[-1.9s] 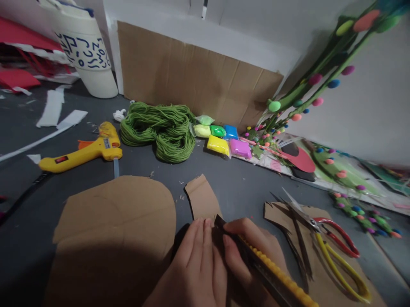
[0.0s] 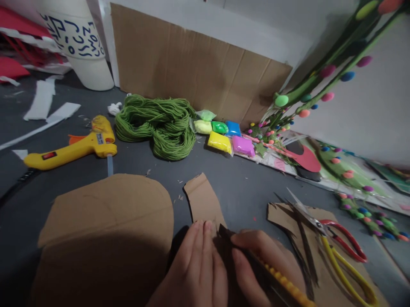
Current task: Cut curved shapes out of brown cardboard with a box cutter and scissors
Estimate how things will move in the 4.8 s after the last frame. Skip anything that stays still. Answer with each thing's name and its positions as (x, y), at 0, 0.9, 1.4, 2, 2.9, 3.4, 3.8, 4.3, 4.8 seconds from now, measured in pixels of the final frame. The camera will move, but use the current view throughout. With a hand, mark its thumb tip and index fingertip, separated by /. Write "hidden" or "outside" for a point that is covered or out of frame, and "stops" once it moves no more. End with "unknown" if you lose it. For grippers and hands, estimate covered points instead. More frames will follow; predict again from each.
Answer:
yellow box cutter: (269, 273) (266, 274) (262, 277) (267, 284) (270, 279) (315, 269) (366, 257) outside outside
curved cardboard cutout with a narrow neck: (225, 263) (225, 263) (225, 263) (225, 263) (225, 263) (225, 263) (234, 276) (244, 294) (296, 194)
left hand: (212, 268)/(219, 241) (216, 269)/(223, 244) (215, 271)/(221, 246) (213, 270)/(222, 247) (214, 270)/(223, 244) (212, 268)/(220, 245) (226, 279)/(228, 241) outside/(237, 251) (330, 223)/(296, 221)
right hand: (240, 249)/(233, 252) (232, 245)/(229, 248) (235, 248)/(230, 253) (235, 251)/(231, 261) (232, 247)/(230, 249) (246, 231)/(243, 230) (274, 209)/(268, 219) (356, 216)/(339, 217) (395, 207)/(368, 205)

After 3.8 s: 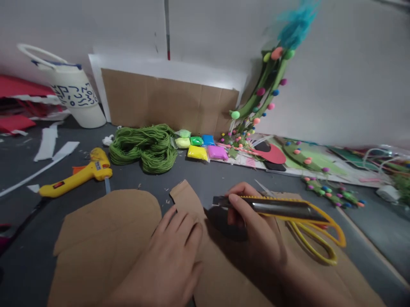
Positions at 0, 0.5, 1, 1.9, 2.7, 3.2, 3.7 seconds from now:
yellow box cutter: (282, 210) (333, 217) (342, 206) (298, 240) (290, 227) (290, 224) (279, 227)
curved cardboard cutout with a narrow neck: (217, 258) (225, 270) (235, 178) (212, 246) (223, 260) (226, 254) (226, 247)
left hand: (207, 257)/(207, 228) (211, 281)/(212, 233) (240, 187)/(232, 193) (230, 281)/(221, 224) (217, 277)/(223, 223) (214, 254)/(224, 232) (221, 251)/(224, 233)
right hand: (229, 193)/(229, 202) (277, 185)/(273, 190) (299, 175)/(292, 179) (258, 203)/(252, 195) (247, 210)/(246, 201) (243, 218)/(239, 212) (235, 218)/(230, 215)

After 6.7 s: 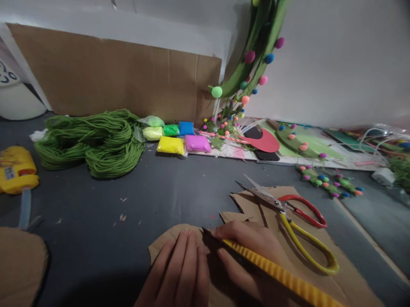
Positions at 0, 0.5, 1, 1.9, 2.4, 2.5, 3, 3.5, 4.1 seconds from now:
yellow box cutter: (272, 270) (273, 272) (282, 275) (255, 238) (259, 243) (259, 242) (265, 250) (265, 253) (269, 252)
right hand: (222, 249)/(215, 246) (224, 251)/(216, 248) (223, 248)/(216, 246) (201, 228)/(194, 225) (201, 228)/(196, 227) (201, 226)/(195, 227) (204, 233)/(197, 229) (204, 233)/(198, 229) (207, 229)/(200, 229)

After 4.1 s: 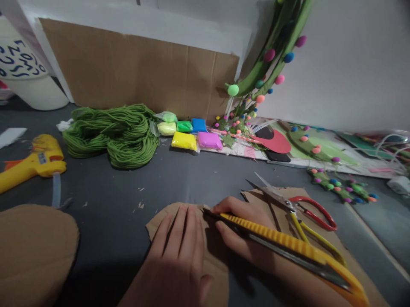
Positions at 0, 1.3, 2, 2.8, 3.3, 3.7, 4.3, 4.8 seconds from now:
yellow box cutter: (282, 245) (280, 251) (284, 254) (274, 246) (275, 250) (275, 257) (277, 267) (285, 274)
left hand: (210, 269)/(202, 218) (209, 271)/(201, 219) (211, 271)/(200, 219) (197, 264)/(203, 220) (197, 263)/(209, 220) stops
right hand: (220, 221)/(213, 220) (218, 224)/(212, 223) (221, 225)/(216, 225) (221, 227)/(217, 224) (222, 228)/(217, 225) (223, 229)/(219, 228) stops

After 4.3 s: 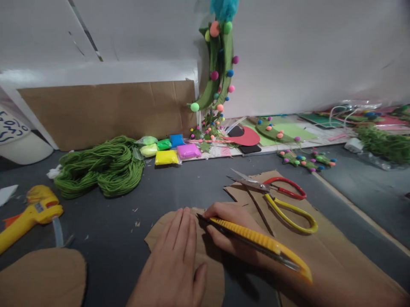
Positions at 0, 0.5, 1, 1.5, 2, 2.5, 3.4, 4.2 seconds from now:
yellow box cutter: (255, 241) (261, 244) (263, 239) (266, 241) (267, 242) (254, 227) (263, 234) (267, 247)
left hand: (199, 259)/(197, 221) (197, 258)/(196, 221) (199, 258)/(197, 221) (201, 260)/(198, 222) (200, 260)/(197, 223) (201, 244)/(198, 213) (203, 256)/(197, 219) (202, 255)/(198, 218)

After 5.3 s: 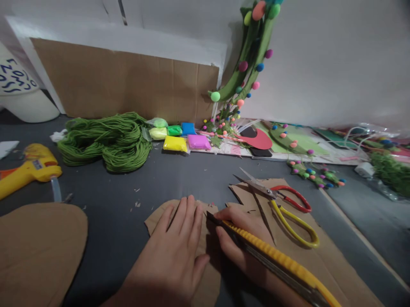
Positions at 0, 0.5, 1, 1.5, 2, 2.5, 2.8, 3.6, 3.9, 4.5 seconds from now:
yellow box cutter: (269, 258) (271, 261) (272, 259) (266, 258) (265, 258) (247, 229) (250, 231) (253, 237) (249, 237) (258, 237)
left hand: (212, 248)/(202, 209) (213, 248)/(202, 208) (212, 251)/(202, 209) (213, 250)/(202, 209) (211, 252)/(202, 210) (202, 237)/(192, 200) (204, 240)/(192, 200) (204, 239)/(193, 200) unknown
right hand: (221, 228)/(218, 230) (221, 231)/(217, 230) (222, 231)/(217, 230) (222, 231)/(218, 231) (222, 230)/(218, 233) (206, 212)/(201, 211) (207, 214)/(203, 211) (208, 216)/(204, 215) (207, 216)/(203, 214) (210, 216)/(206, 213)

